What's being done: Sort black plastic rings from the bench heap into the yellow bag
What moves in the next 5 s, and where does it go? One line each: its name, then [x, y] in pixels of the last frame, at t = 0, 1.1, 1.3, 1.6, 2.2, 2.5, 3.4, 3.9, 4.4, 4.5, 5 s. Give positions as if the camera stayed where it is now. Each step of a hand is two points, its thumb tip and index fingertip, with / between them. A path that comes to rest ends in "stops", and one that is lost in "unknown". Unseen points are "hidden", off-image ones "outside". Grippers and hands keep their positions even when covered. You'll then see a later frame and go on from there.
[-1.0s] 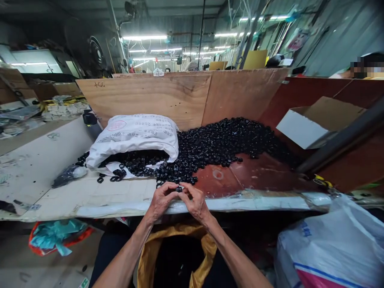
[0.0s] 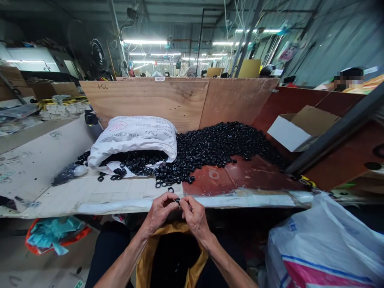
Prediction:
black plastic ring: [178, 201] [174, 235] [174, 235] [176, 256] hidden hidden hidden hidden hidden hidden hidden
left hand: [178, 204]/[178, 200] [175, 240]/[174, 234] [175, 243]/[174, 236] [169, 260]/[178, 255] [172, 197]/[170, 191] [174, 192]/[173, 187] [173, 195]/[173, 187] [172, 196]/[173, 188] [175, 197]/[174, 190] stops
right hand: [182, 202]/[179, 202] [178, 234]/[176, 238] [178, 239]/[176, 242] [176, 247]/[178, 257] [194, 189]/[193, 187] [190, 185]/[189, 182] [179, 192]/[178, 187] [179, 193]/[179, 189] [178, 193]/[180, 195] [179, 193]/[180, 195] [178, 193]/[177, 191]

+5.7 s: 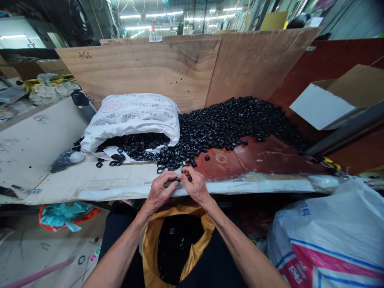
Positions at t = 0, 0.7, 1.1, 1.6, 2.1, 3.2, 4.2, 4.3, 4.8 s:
black plastic ring: [178, 179] [177, 178] [177, 200] [174, 213] [179, 229] hidden hidden hidden hidden
black plastic ring: hidden [158, 171] [158, 171] [158, 171] [158, 171] [161, 173] [175, 179] [176, 179] [178, 177]
left hand: [177, 182]/[179, 179] [175, 181]/[177, 178] [175, 203]/[177, 199] [171, 217]/[172, 211] [172, 235]/[180, 230] [168, 176]/[167, 170] [177, 181]/[177, 177] stops
right hand: [180, 176]/[179, 175] [179, 181]/[178, 179] [181, 203]/[178, 203] [178, 217]/[174, 215] [177, 224]/[180, 232] [181, 177]/[179, 174] [179, 176]/[179, 181] [179, 174]/[180, 183] [180, 178]/[177, 175]

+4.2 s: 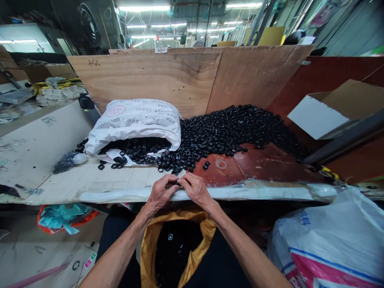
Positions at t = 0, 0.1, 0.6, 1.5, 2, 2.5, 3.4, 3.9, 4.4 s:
black plastic ring: [176, 183] [177, 183] [179, 181] [179, 183] [180, 181] [178, 182] [176, 229] [178, 238] [176, 249]
left hand: [177, 186]/[178, 181] [177, 186]/[179, 182] [178, 186]/[178, 182] [178, 186]/[180, 182] [178, 185]/[178, 181] [177, 187]/[178, 183] [176, 233]/[176, 224] [176, 243]/[177, 232] [174, 254]/[174, 246]
right hand: [180, 180]/[179, 185] [180, 179]/[180, 187] [181, 182]/[178, 180] [180, 180]/[180, 183] [180, 182]/[180, 182] [182, 184]/[181, 186] [178, 227]/[177, 229] [180, 240]/[178, 239] [178, 245]/[177, 253]

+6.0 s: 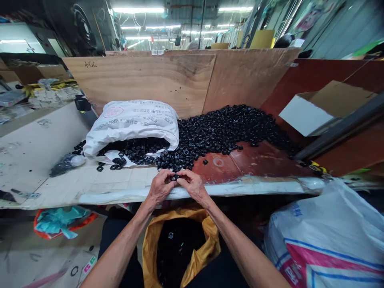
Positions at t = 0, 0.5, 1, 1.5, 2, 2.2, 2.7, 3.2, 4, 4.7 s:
right hand: [179, 179]/[176, 176] [178, 180]/[176, 177] [175, 177]/[177, 183] [179, 179]/[174, 178] [177, 179]/[174, 176] [178, 178]/[176, 182] [177, 178]/[175, 181] [177, 180]/[174, 180] [177, 178]/[177, 174] [179, 179]/[175, 179]

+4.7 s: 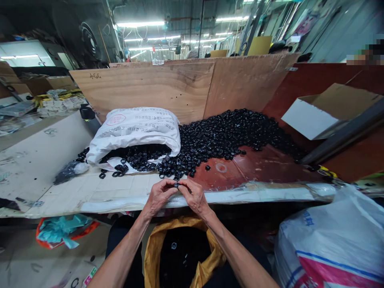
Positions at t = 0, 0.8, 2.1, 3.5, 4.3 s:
black plastic ring: [176, 185] [175, 185] [187, 271] [185, 276] [183, 275]
left hand: [177, 189]/[177, 185] [177, 188]/[176, 185] [187, 284]/[187, 275] [184, 284]/[184, 276] [183, 285]/[183, 282]
right hand: [181, 187]/[178, 186] [180, 187]/[175, 186] [191, 272]/[188, 262] [191, 287]/[186, 282] [183, 285]/[184, 282]

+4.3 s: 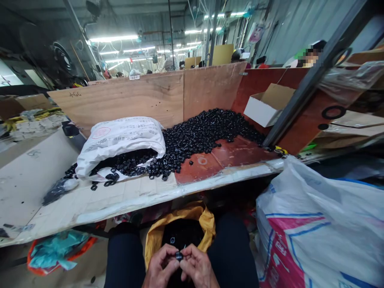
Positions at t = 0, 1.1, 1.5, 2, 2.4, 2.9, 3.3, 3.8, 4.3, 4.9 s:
black plastic ring: hidden [164, 182] [164, 182] [165, 180] [167, 181] [165, 183] [166, 182] [169, 190] [170, 201] [166, 208]
left hand: [179, 262]/[180, 261] [164, 185]/[166, 180] [165, 184]/[165, 180] [165, 183]/[164, 179] [167, 185]/[167, 181] [167, 185]/[167, 182] [166, 185]/[165, 181] [169, 192]/[169, 188] [168, 207]/[169, 203] [167, 211]/[168, 208]
right hand: [179, 263]/[181, 262] [175, 178]/[172, 177] [172, 180]/[172, 176] [170, 183]/[169, 179] [169, 182]/[168, 179] [168, 181]/[168, 184] [167, 185]/[169, 187] [172, 188]/[172, 192] [171, 203]/[168, 202] [170, 209]/[168, 212]

